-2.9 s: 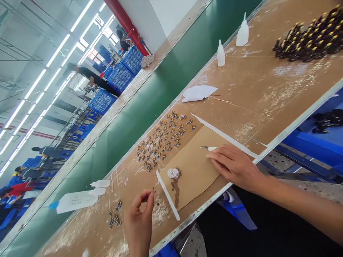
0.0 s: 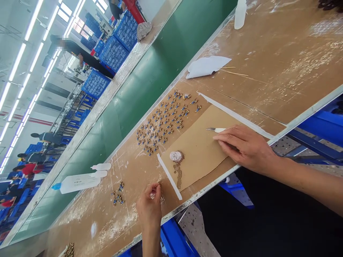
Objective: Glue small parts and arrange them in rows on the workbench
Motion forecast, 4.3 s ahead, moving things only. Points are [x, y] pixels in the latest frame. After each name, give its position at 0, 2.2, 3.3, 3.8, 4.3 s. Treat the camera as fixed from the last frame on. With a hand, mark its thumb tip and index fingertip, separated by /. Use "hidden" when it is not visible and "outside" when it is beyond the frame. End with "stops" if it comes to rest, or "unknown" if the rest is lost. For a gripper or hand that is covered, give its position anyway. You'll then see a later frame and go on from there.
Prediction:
small blue and gold figurine: [153, 194] [222, 229] [208, 220] [211, 219] [195, 164]
right hand: [221, 142]/[214, 140] [226, 222]/[216, 223] [220, 219]/[211, 216] [222, 221]/[214, 218] [241, 136]/[230, 135]

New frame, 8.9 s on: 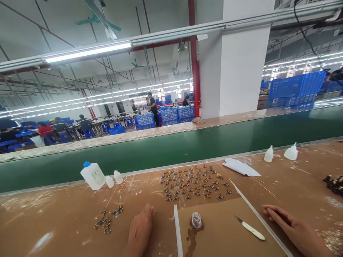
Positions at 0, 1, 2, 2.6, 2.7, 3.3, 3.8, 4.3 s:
left hand: [150, 212]/[150, 219] [152, 209]/[156, 209] [172, 247]/[171, 251] unknown

